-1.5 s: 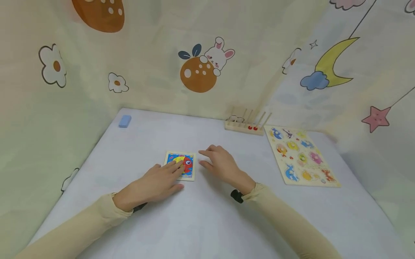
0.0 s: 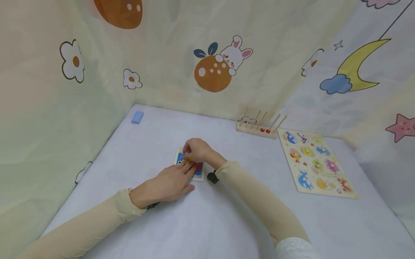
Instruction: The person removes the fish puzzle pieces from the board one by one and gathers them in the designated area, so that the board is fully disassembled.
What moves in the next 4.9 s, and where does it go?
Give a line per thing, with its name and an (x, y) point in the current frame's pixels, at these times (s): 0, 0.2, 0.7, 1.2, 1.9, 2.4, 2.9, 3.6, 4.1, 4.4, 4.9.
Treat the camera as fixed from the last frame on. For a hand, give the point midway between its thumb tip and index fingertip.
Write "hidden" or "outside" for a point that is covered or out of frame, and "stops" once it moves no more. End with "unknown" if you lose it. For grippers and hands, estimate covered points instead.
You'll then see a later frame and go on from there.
blue corner puzzle piece: (181, 155) (181, 155) (181, 155) (181, 154) (183, 151) (212, 153) (221, 160) stops
right hand: (184, 156) (184, 156) (184, 156) (183, 155) (187, 149) (215, 151) (223, 158) (221, 163) (219, 161) (208, 155) (191, 155)

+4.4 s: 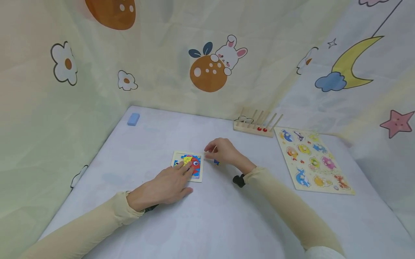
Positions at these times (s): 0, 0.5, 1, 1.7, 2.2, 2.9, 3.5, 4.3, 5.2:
blue, yellow and red edge puzzle piece: (187, 157) (187, 157) (186, 157) (185, 156) (186, 156) (187, 155) (227, 155) (233, 163) (233, 163)
right hand: (206, 155) (188, 156) (186, 158) (187, 158) (188, 157) (191, 154) (230, 155) (236, 162) (228, 157)

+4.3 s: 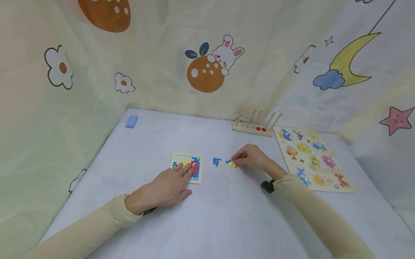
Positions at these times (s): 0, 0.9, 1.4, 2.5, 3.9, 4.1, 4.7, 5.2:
blue and red corner puzzle piece: (196, 160) (196, 160) (195, 159) (196, 160) (195, 160) (195, 159) (195, 159) (222, 153)
right hand: (235, 163) (227, 158) (198, 161) (196, 162) (196, 161) (196, 161) (197, 159) (225, 152)

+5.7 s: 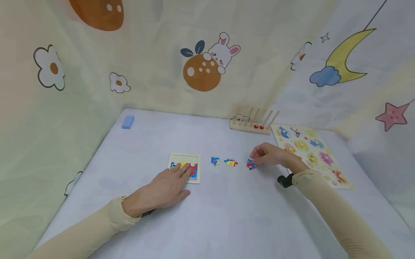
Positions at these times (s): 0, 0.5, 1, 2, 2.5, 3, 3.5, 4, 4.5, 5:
left hand: (189, 183) (190, 182) (190, 183) (190, 183) (191, 185) (189, 191) stops
right hand: (253, 162) (251, 163) (252, 163) (245, 157) (216, 156) (187, 160) (175, 164) stops

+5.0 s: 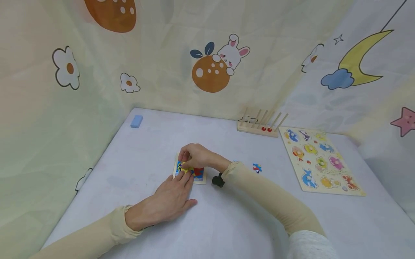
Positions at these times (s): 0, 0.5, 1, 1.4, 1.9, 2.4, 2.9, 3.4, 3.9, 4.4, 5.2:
blue and yellow fish-tail puzzle piece: (181, 165) (181, 166) (197, 159) (222, 167) (222, 175) stops
right hand: (182, 166) (182, 165) (199, 158) (224, 166) (223, 175) (223, 177) (222, 178) (222, 178) (219, 173) (196, 161) (190, 165)

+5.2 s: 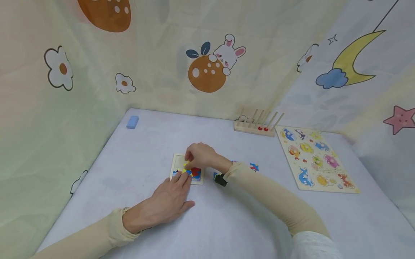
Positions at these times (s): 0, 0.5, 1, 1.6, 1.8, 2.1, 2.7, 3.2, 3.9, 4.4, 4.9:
yellow fish-body puzzle piece: (187, 168) (186, 168) (186, 167) (186, 166) (187, 165) (186, 165) (191, 162) (230, 168) (237, 178) stops
left hand: (192, 192) (193, 192) (193, 193) (198, 187) stops
right hand: (187, 166) (188, 167) (188, 165) (188, 166) (188, 166) (188, 165) (193, 158) (230, 164) (237, 175) stops

